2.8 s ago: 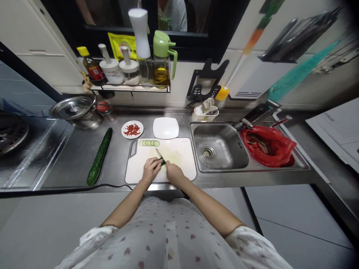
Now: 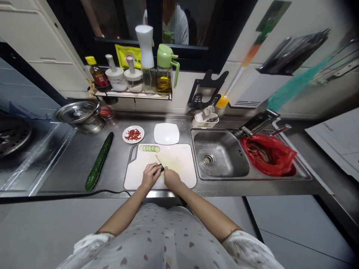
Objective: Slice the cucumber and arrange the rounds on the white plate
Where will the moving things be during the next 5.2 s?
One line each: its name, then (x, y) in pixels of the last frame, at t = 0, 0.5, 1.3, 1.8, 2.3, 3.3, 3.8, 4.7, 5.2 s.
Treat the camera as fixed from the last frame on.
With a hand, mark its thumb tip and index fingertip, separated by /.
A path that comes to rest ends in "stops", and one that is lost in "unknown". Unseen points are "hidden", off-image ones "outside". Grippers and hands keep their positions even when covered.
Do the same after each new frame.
kitchen knife with black handle: (163, 167) (163, 168) (160, 164) (166, 172) (165, 172) (169, 177) (172, 179) (174, 168) (176, 169)
left hand: (160, 169)/(162, 167) (160, 169)/(162, 167) (159, 169)/(162, 167) (159, 169)/(162, 167) (159, 169)/(162, 167) (159, 169)/(162, 166) (159, 169)/(160, 167) (151, 166)/(153, 164) (163, 162)/(163, 160)
right hand: (168, 175)/(164, 171) (168, 175)/(165, 172) (164, 171)/(162, 169) (171, 181)/(168, 177) (171, 181)/(168, 177) (174, 184)/(171, 180) (178, 185)/(176, 183) (179, 172)/(175, 166) (179, 171)/(175, 166)

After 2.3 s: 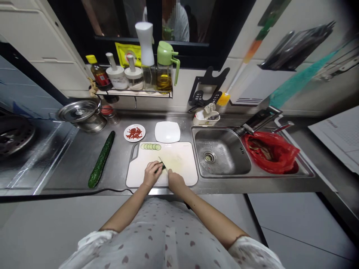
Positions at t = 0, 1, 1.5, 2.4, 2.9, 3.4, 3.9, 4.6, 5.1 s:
kitchen knife with black handle: (167, 170) (170, 175) (174, 177) (176, 166) (177, 167) (179, 167) (185, 167) stops
thin cucumber round: hidden hidden hidden (168, 162) (167, 163) (171, 163) (161, 153) (161, 148) (160, 148)
left hand: (161, 167)/(163, 165) (161, 167)/(163, 164) (160, 167)/(162, 165) (153, 164)/(155, 162) (164, 160)/(164, 158) (171, 161)/(171, 159) (160, 153)/(158, 151) (158, 149)/(157, 147) (158, 150)/(158, 148)
right hand: (172, 179)/(169, 174) (176, 182)/(172, 177) (179, 183)/(178, 181) (181, 170)/(176, 164) (180, 169)/(176, 164) (184, 170)/(179, 165) (191, 172)/(188, 166) stops

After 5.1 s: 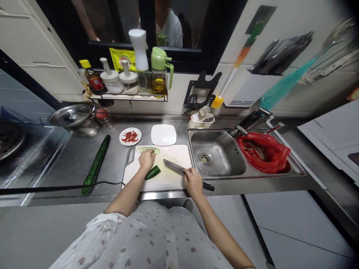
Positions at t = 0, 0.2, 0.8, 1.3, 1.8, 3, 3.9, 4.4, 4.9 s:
kitchen knife with black handle: (181, 170) (181, 170) (182, 170) (183, 169) (180, 164) (164, 170) (166, 176) (165, 175) (161, 169)
left hand: (154, 153)/(154, 151) (154, 153)/(154, 150) (155, 152)/(155, 149) (154, 155)/(153, 152) (149, 162)/(150, 161) (156, 171)/(158, 168) stops
right hand: (187, 175)/(183, 171) (188, 175)/(185, 171) (189, 175)/(185, 169) (188, 174)/(185, 168) (181, 168)/(180, 171) (168, 177)/(168, 176) (173, 188)/(169, 182) (172, 186)/(168, 181) (167, 178)/(163, 173)

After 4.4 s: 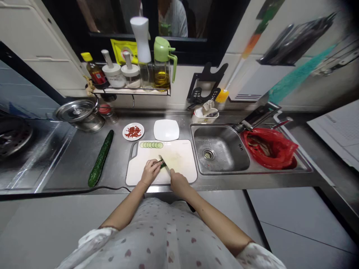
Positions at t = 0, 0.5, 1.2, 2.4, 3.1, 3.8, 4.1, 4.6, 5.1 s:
kitchen knife with black handle: (168, 169) (165, 164) (166, 168) (164, 165) (167, 170) (164, 166) (163, 164) stops
right hand: (175, 180)/(171, 175) (170, 172)/(166, 168) (172, 179)/(169, 174) (169, 173)/(166, 168) (173, 180)/(170, 176) (170, 175)/(167, 170) (168, 172)/(165, 168) (167, 170)/(164, 166) (166, 170)/(164, 166)

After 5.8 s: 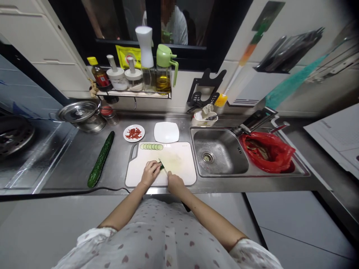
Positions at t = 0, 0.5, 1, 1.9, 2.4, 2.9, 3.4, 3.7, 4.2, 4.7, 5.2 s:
kitchen knife with black handle: (166, 171) (160, 161) (163, 167) (171, 179) (176, 169) (177, 168) (176, 169) (180, 168) (182, 167) (182, 167) (179, 164)
thin cucumber round: hidden hidden hidden hidden (174, 166) (174, 163) (173, 164) (169, 155) (162, 147) stops
left hand: (159, 167)/(161, 164) (158, 166)/(161, 164) (158, 167)/(161, 164) (159, 167)/(161, 164) (157, 166)/(159, 163) (163, 160)/(164, 156) (174, 164)/(174, 161) (168, 153)/(167, 153) (160, 147)/(160, 145) (160, 145)/(161, 147) (162, 169)/(157, 157)
right hand: (172, 182)/(169, 178) (163, 168)/(162, 166) (169, 176)/(166, 171) (178, 187)/(175, 183) (181, 174)/(179, 172) (181, 171)/(179, 170) (180, 171)/(179, 170) (185, 172)/(183, 172) (187, 172)/(186, 171) (187, 171)/(185, 171) (184, 169)/(183, 169)

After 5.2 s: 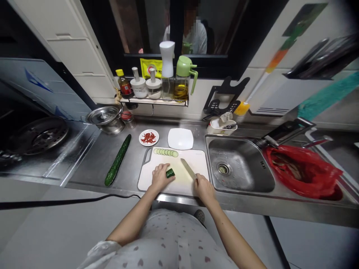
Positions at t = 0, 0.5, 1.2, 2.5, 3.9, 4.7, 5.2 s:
kitchen knife with black handle: (192, 173) (191, 175) (191, 175) (191, 175) (191, 174) (180, 179) (179, 179)
short cucumber piece: (169, 173) (158, 164) (137, 154) stops
thin cucumber round: (175, 154) (175, 154) (175, 154) (175, 155) (169, 167) stops
left hand: (174, 176)/(170, 164) (160, 167)/(156, 160) (141, 155)/(136, 151) (172, 156)/(170, 152) (167, 163)/(169, 161) (167, 169)/(167, 164) (166, 168)/(167, 164)
right hand: (197, 180)/(196, 179) (196, 181)/(195, 180) (196, 181)/(195, 181) (197, 183)/(195, 179) (197, 183)/(194, 179) (189, 188)/(185, 185) (188, 191)/(183, 185)

